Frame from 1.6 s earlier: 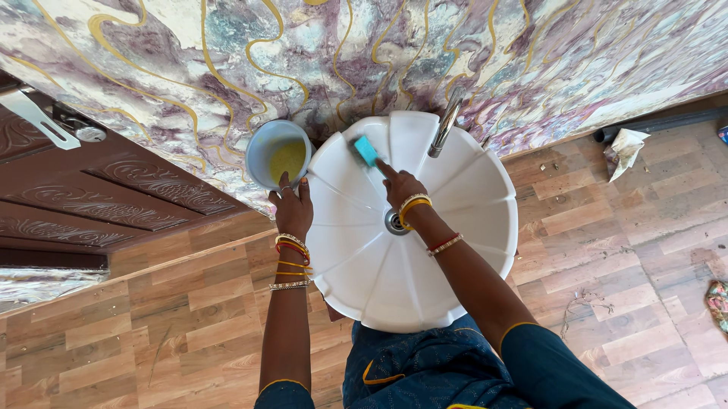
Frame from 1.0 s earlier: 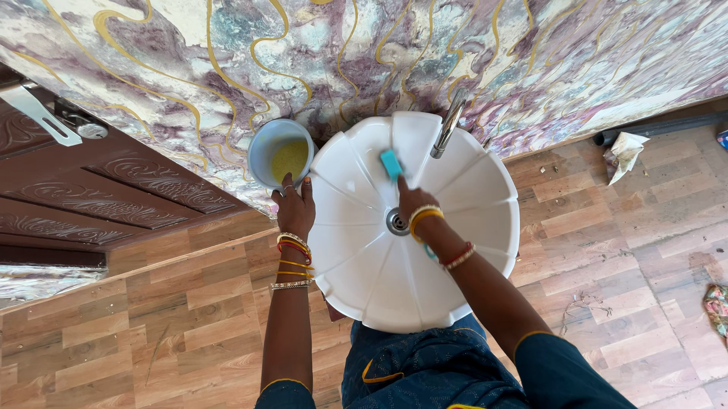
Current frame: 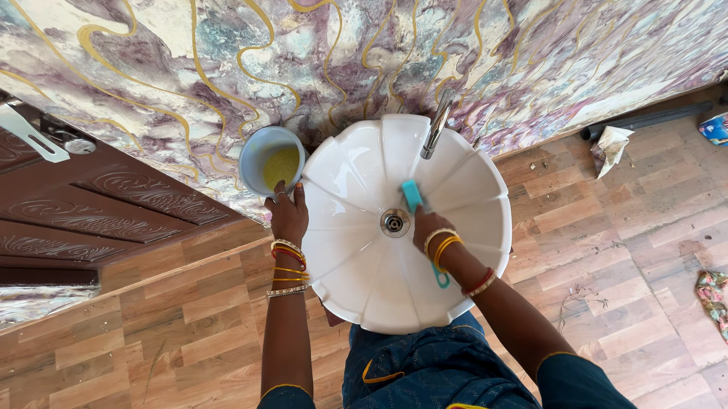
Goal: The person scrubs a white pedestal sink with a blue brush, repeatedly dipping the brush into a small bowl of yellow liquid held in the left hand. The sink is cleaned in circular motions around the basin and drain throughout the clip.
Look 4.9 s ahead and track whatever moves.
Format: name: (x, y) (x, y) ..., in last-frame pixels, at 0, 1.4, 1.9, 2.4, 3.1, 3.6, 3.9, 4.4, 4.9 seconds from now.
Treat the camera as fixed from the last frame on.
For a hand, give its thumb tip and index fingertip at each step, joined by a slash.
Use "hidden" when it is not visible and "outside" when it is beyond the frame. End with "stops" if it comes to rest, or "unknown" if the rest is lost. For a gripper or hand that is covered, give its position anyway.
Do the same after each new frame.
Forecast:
turquoise scrub brush: (421, 220) (425, 247) (415, 247) (417, 259) (388, 317) (352, 280) (376, 249) (355, 244) (346, 241)
right hand: (424, 227)/(423, 202) (428, 248)/(427, 225) (415, 251)/(414, 230) (416, 271)/(413, 247) (384, 313)/(369, 285) (350, 286)/(344, 256) (368, 250)/(367, 227) (359, 249)/(354, 225) (347, 245)/(339, 219)

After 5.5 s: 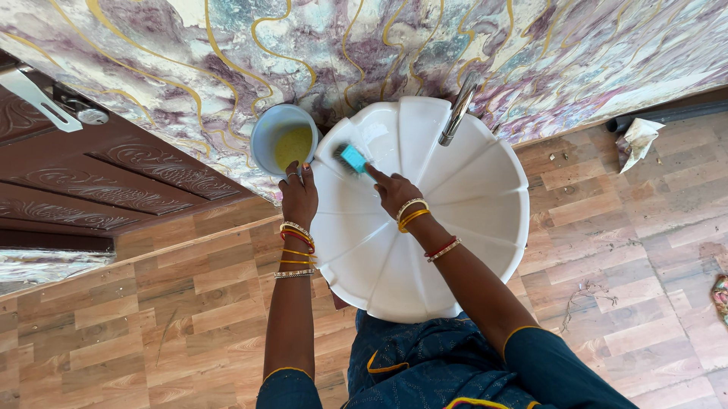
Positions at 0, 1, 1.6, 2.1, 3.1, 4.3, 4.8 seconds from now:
turquoise scrub brush: (372, 175) (408, 167) (429, 210) (430, 226) (492, 218) (509, 239) (472, 266)
right hand: (382, 190)/(372, 168) (411, 188)/(411, 158) (429, 213)/(429, 184) (434, 229)/(434, 197) (479, 215)/(469, 203) (494, 234)/(481, 214) (452, 271)/(446, 255)

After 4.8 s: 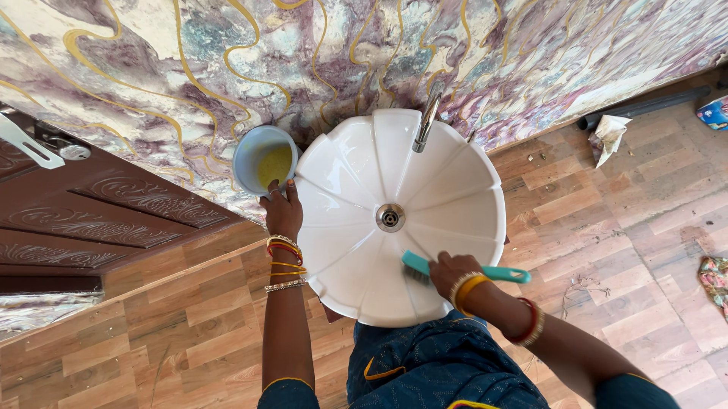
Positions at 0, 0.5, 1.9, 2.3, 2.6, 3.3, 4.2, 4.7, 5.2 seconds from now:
turquoise scrub brush: (458, 269) (423, 287) (353, 243) (347, 239) (391, 231) (365, 178) (448, 192) (465, 178) (466, 241)
right hand: (440, 276)/(433, 261) (411, 292)/(399, 269) (363, 254)/(347, 228) (358, 248)/(342, 223) (384, 232)/(371, 212) (367, 194)/(359, 163) (437, 199)/(418, 174) (450, 185)/(432, 161) (464, 253)/(432, 226)

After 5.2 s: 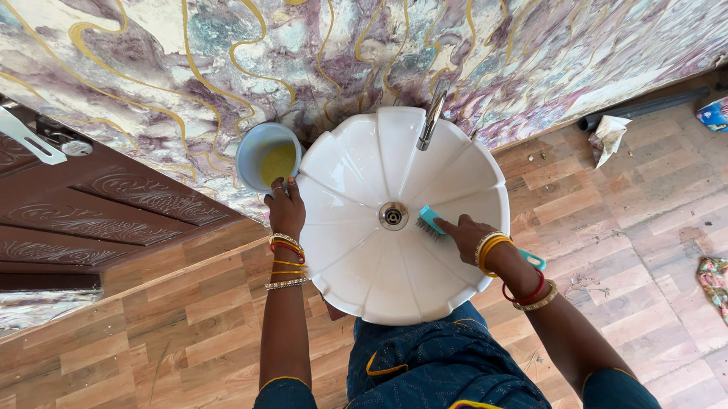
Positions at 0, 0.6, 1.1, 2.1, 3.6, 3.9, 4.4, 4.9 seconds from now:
turquoise scrub brush: (470, 236) (439, 253) (405, 240) (429, 259) (431, 243) (434, 225) (418, 240) (408, 234)
right hand: (468, 249)/(435, 222) (466, 288)/(460, 270) (407, 283)/(411, 262) (441, 290)/(437, 272) (444, 279)/(438, 255) (442, 264)/(439, 239) (432, 274)/(426, 251) (421, 269)/(417, 246)

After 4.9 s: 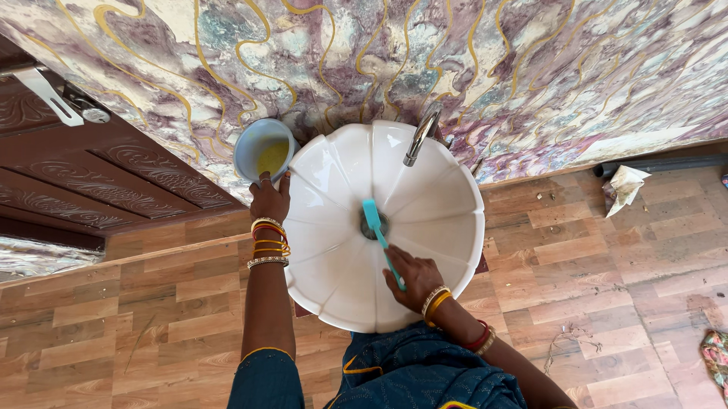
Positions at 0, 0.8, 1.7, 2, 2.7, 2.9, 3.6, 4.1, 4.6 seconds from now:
turquoise scrub brush: (382, 241) (365, 268) (365, 276) (385, 245) (383, 262) (382, 215) (379, 233) (381, 243) (389, 249)
right hand: (388, 277)/(389, 254) (375, 297)/(373, 272) (372, 304)/(368, 279) (380, 282)/(381, 261) (386, 288)/(386, 266) (390, 252)/(388, 229) (380, 262)/(381, 238) (376, 279)/(378, 253) (387, 276)/(390, 252)

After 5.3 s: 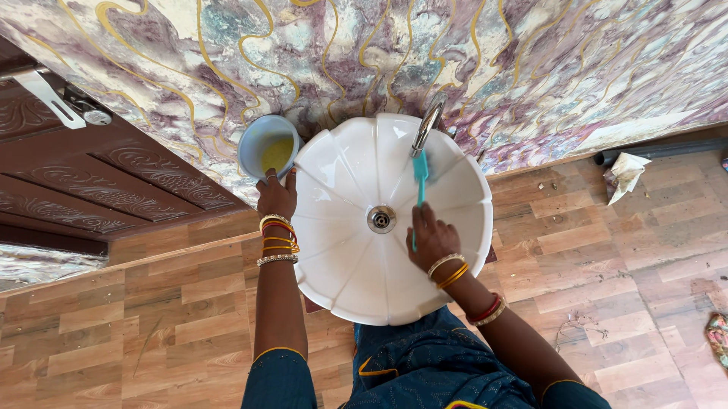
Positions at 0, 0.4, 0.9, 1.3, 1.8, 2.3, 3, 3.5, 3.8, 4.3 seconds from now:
turquoise scrub brush: (420, 197) (381, 186) (363, 183) (337, 235) (369, 237) (357, 241) (382, 234) (383, 241) (403, 254) (440, 271)
right hand: (409, 234)/(415, 212) (384, 229)/(384, 204) (371, 219)/(370, 195) (356, 267)/(349, 241) (371, 265)/(373, 244) (360, 277)/(352, 268) (368, 261)/(375, 272) (385, 258)/(389, 276) (397, 279)/(400, 291) (449, 282)/(442, 293)

